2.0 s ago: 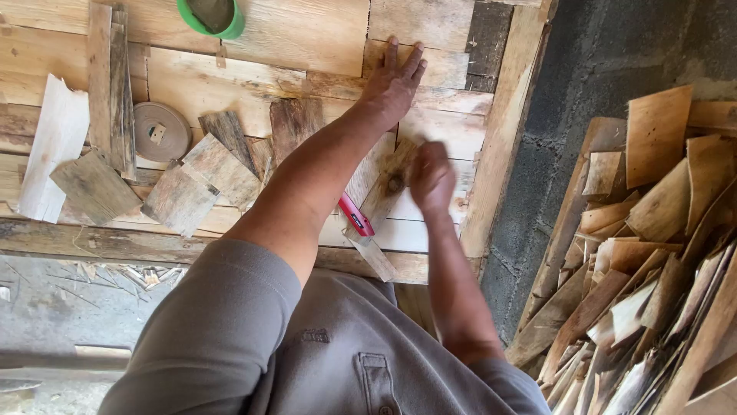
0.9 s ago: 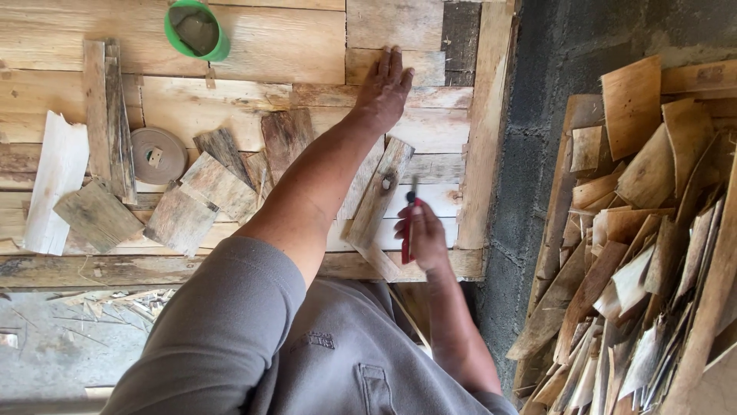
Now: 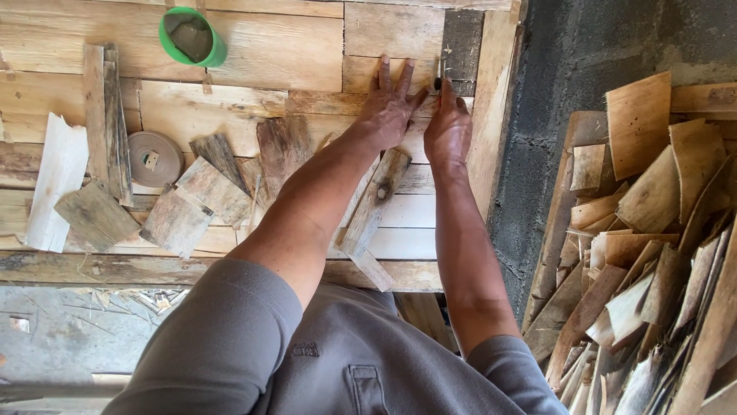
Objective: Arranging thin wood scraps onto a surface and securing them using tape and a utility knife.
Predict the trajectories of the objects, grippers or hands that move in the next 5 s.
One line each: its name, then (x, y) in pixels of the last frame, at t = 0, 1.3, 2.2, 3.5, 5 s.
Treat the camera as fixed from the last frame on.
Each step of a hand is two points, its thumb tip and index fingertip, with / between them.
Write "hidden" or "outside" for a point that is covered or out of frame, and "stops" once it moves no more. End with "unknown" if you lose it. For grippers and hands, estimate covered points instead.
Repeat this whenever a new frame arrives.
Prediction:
red utility knife: (439, 88) (441, 86) (442, 97) (442, 88) (443, 108)
left hand: (408, 118)/(431, 87) (401, 119)/(431, 92) (408, 118)/(433, 89) (387, 110)/(433, 90) (398, 108)/(434, 90)
right hand: (443, 109)/(451, 76) (452, 118)/(451, 80) (449, 128)/(450, 94) (454, 105)/(453, 77) (450, 129)/(448, 103)

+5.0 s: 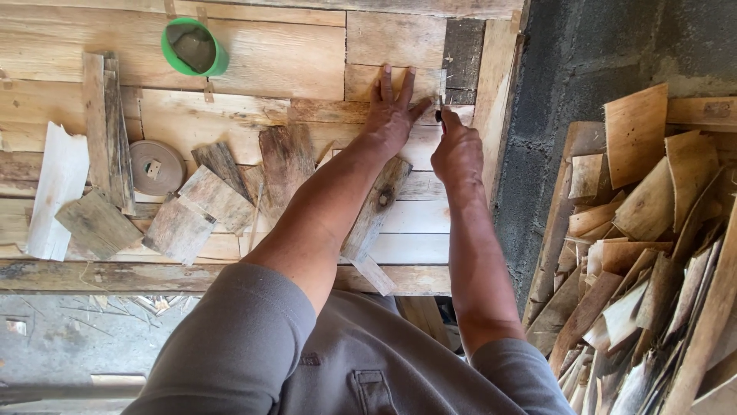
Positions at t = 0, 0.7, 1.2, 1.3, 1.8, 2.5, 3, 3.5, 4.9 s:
red utility knife: (441, 116) (442, 98) (428, 87) (429, 86) (425, 89) (439, 121) (437, 91) (433, 86) (408, 158)
left hand: (397, 116)/(432, 98) (393, 115)/(434, 97) (404, 148)/(431, 98) (390, 121)/(431, 98) (400, 118)/(432, 100) (395, 118)/(433, 98) (391, 118)/(431, 98) (388, 114)/(431, 98) (403, 116)/(414, 82)
right hand: (449, 137)/(446, 112) (453, 115)/(457, 88) (448, 111)/(451, 84) (451, 116)/(451, 84) (450, 118)/(447, 92) (453, 141)/(451, 119) (448, 115)/(450, 86) (455, 117)/(452, 83) (445, 100)/(453, 87)

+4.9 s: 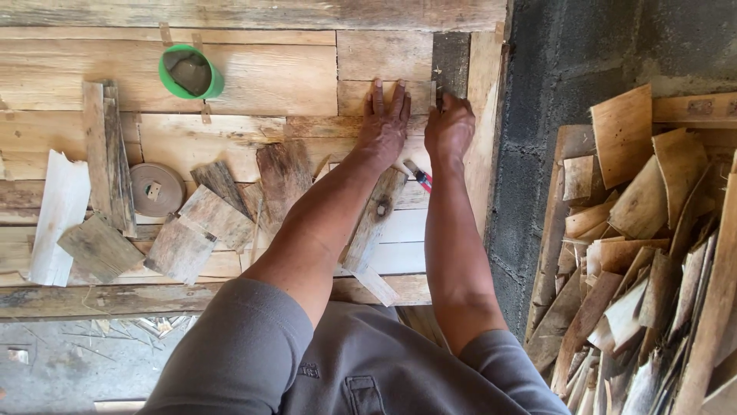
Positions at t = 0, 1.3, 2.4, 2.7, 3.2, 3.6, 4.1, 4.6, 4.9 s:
thin pale wood sliver: (435, 93) (433, 95) (433, 101) (433, 103) (431, 99) (484, 107) hidden hidden hidden
right hand: (438, 109)/(445, 96) (427, 94)/(434, 84) (433, 107)/(438, 93) (433, 105)/(436, 97) (438, 97)/(434, 93) (487, 90)/(491, 91) (431, 114)/(436, 108) (436, 103)/(435, 105) (467, 99)/(462, 93)

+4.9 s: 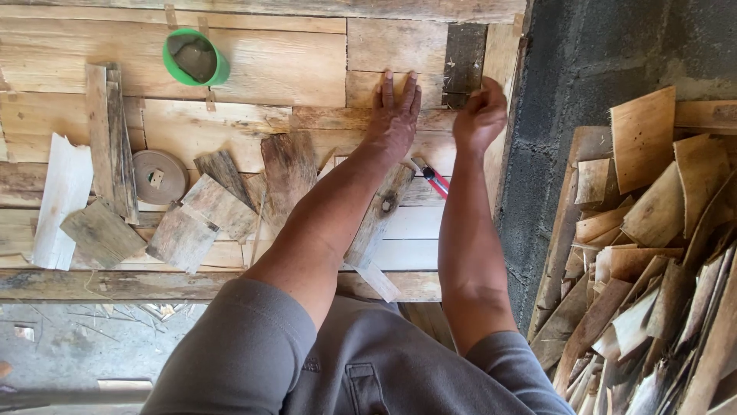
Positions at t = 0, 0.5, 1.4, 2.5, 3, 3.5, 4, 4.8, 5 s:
left hand: (396, 121)/(418, 85) (396, 128)/(418, 87) (390, 119)/(418, 85) (396, 121)/(419, 86) (399, 121)/(420, 86) (400, 120)/(420, 84) (406, 122)/(417, 79) (367, 117)/(354, 82) (366, 118)/(355, 82)
right hand: (483, 93)/(478, 87) (449, 101)/(446, 100) (517, 83)/(539, 81) (447, 106)/(458, 105) (481, 86)/(474, 79) (504, 64)/(498, 58) (439, 86)/(437, 52) stops

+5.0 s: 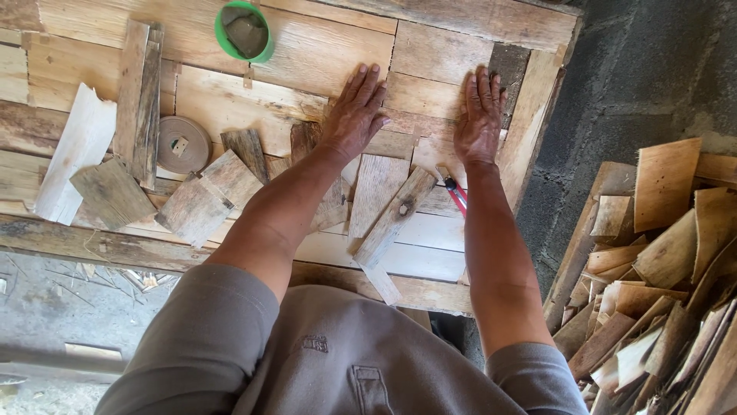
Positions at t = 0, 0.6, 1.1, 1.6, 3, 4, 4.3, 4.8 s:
short strip of brown paper tape: (180, 146) (180, 146) (180, 146) (180, 146) (180, 146) (160, 135) (168, 133) (184, 128)
left hand: (390, 119)/(384, 82) (388, 119)/(386, 85) (385, 116)/(384, 80) (315, 213)/(305, 191) (143, 187)/(142, 188) (169, 137)/(161, 139) (162, 159)/(160, 162) (183, 125)/(176, 116)
right hand: (467, 99)/(469, 70) (471, 97)/(470, 68) (470, 96)/(470, 68) (472, 98)/(469, 65) (372, 238)/(382, 224) (256, 217)/(254, 201) (191, 191)/(176, 173) (188, 127)/(188, 125)

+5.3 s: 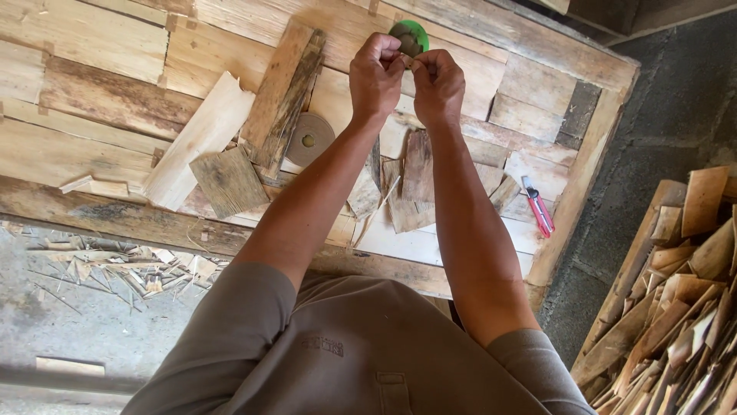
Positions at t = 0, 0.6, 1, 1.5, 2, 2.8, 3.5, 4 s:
short strip of brown paper tape: (407, 60) (408, 49) (411, 52) (409, 51) (403, 52) (397, 56) (443, 107) (519, 109)
left hand: (403, 56)/(398, 46) (405, 41)/(367, 35) (401, 42)/(363, 37) (400, 42)/(386, 20) (396, 47)/(385, 21) (388, 46)/(383, 20) (441, 104)/(425, 83) (477, 112)/(486, 94)
right hand: (417, 63)/(417, 64) (415, 47)/(428, 37) (422, 52)/(433, 43) (420, 49)/(433, 31) (423, 52)/(437, 27) (404, 47)/(414, 46) (455, 103)/(450, 108) (526, 99)/(523, 101)

